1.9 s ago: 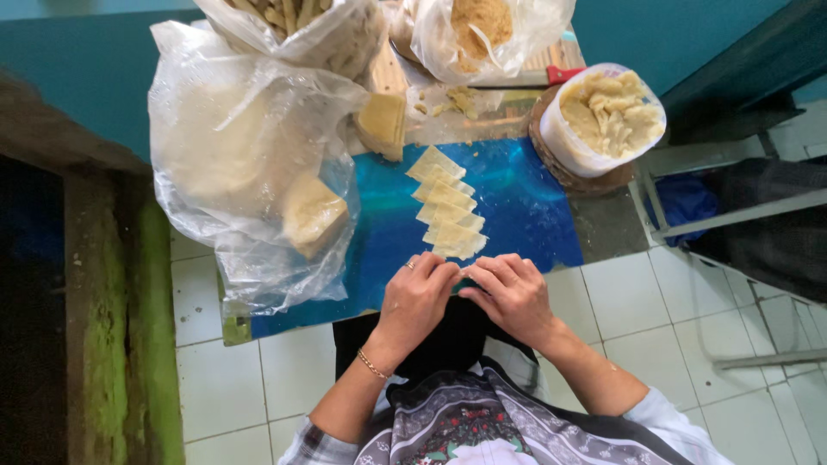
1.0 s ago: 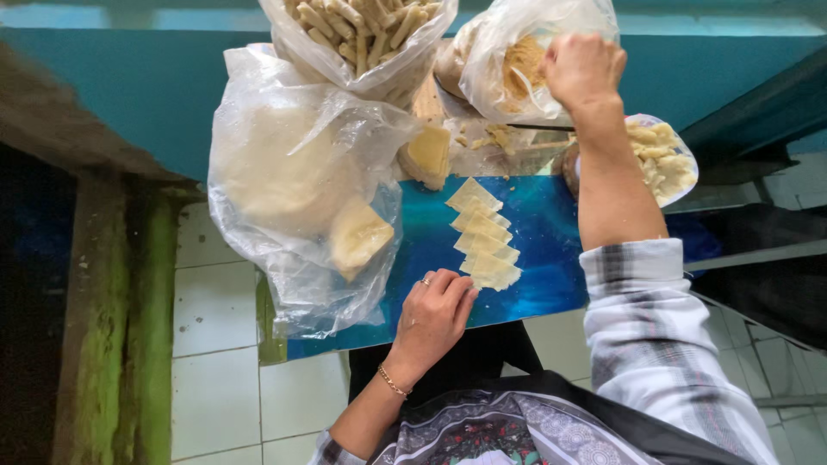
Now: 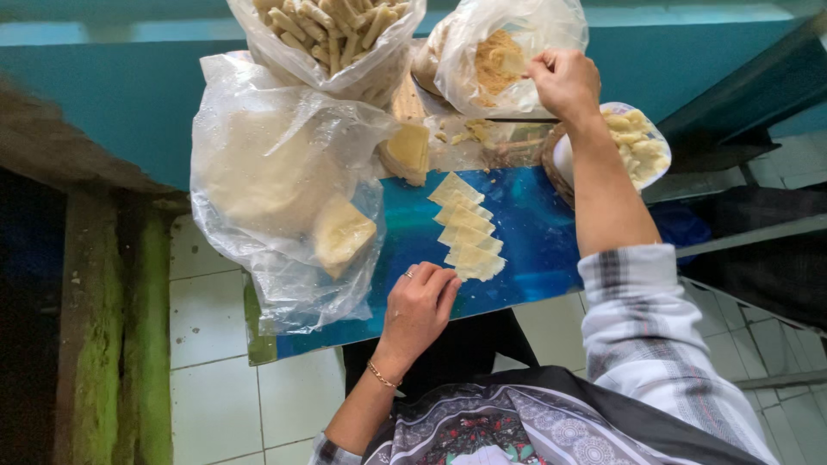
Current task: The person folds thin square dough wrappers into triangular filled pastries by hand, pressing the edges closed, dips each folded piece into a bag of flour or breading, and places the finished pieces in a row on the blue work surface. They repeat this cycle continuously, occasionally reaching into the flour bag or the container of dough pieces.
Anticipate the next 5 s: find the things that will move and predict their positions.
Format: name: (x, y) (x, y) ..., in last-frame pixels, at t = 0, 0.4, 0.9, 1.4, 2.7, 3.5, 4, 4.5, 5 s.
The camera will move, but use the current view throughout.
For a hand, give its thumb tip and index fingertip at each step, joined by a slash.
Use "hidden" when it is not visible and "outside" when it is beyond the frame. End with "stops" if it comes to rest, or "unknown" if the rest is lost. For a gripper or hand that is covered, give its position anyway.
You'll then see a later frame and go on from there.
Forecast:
small white plastic spoon: (516, 63) (482, 237) (487, 256) (522, 186) (514, 96) stops
thin dough wrapper: (477, 266) (477, 266) (477, 266) (477, 266) (473, 263) (479, 286) (478, 280) (476, 286) (479, 289)
left hand: (458, 282)/(452, 279) (456, 271)/(458, 259) (468, 282)/(477, 266) (452, 279)/(450, 273) (455, 270)/(450, 271) (471, 291)/(471, 286) (473, 293)/(474, 288) (465, 291)/(465, 289) (479, 302)/(479, 298)
right hand: (534, 64)/(531, 66) (508, 230)/(510, 226) (517, 260)/(502, 248) (549, 189)/(541, 185) (489, 264)/(493, 258) (489, 294)/(489, 286) (484, 299)/(479, 284) (477, 288)/(482, 282) (482, 295)/(487, 293)

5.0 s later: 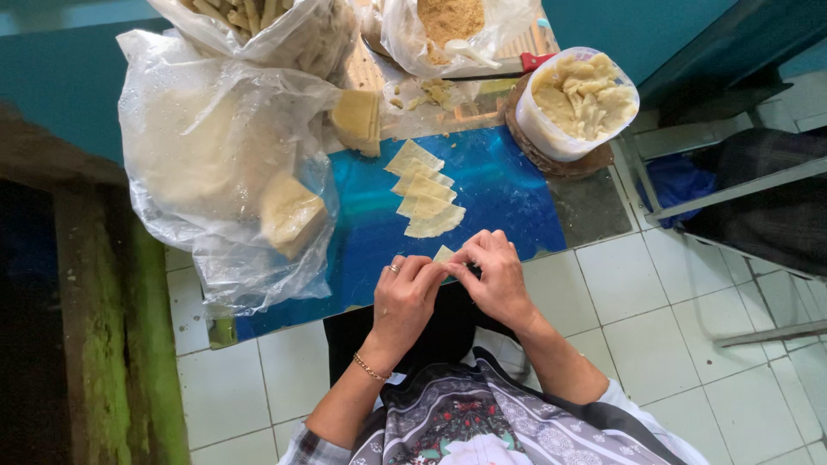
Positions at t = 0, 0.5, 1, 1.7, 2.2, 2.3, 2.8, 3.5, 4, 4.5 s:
thin dough wrapper: (443, 260) (444, 255) (449, 259) (449, 260) (447, 257) (446, 255) (439, 241) (437, 174) hidden hidden
left hand: (444, 272)/(443, 269) (446, 267)/(441, 262) (443, 266)/(442, 264) (442, 266)/(439, 264) (437, 262)/(436, 262) (438, 260)/(437, 260) (430, 250)/(430, 233) (420, 229)/(407, 224) (421, 216)/(411, 207) (416, 234)/(413, 228)
right hand: (450, 265)/(455, 263) (447, 261)/(451, 259) (570, 147)/(586, 137) (477, 257)/(459, 244) (453, 265)/(459, 254) (451, 269)/(454, 257) (452, 257)/(449, 238) (433, 173)/(445, 166) (447, 202)/(452, 190) (562, 148)/(577, 126)

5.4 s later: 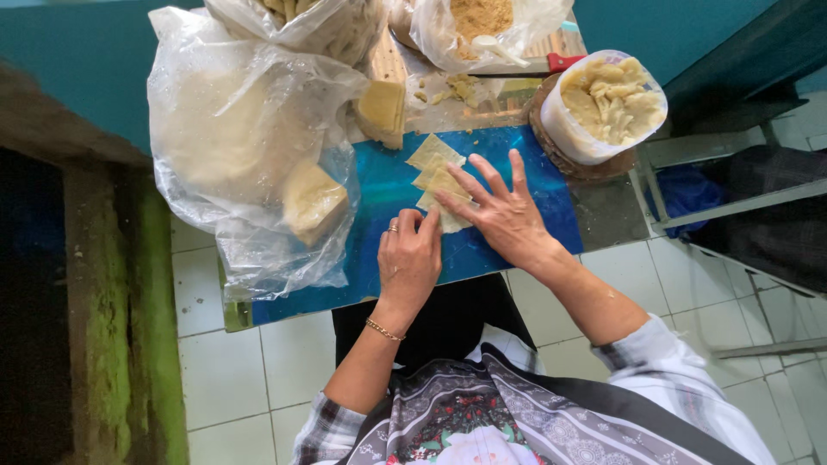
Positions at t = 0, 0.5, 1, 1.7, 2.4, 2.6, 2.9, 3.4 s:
small white plastic spoon: (494, 48) (494, 48) (494, 48) (494, 48) (487, 42) (483, 26) (484, 19) (486, 6)
left hand: (437, 230)/(435, 210) (437, 231)/(434, 213) (438, 230)/(432, 207) (411, 203)/(422, 173) stops
right hand: (475, 207)/(436, 193) (601, 153)/(613, 141) (550, 164)/(538, 138) (502, 75)/(483, 54) (505, 40)/(501, 39) (503, 21)/(497, 20) (467, 32)/(458, 22) (502, 2)/outside

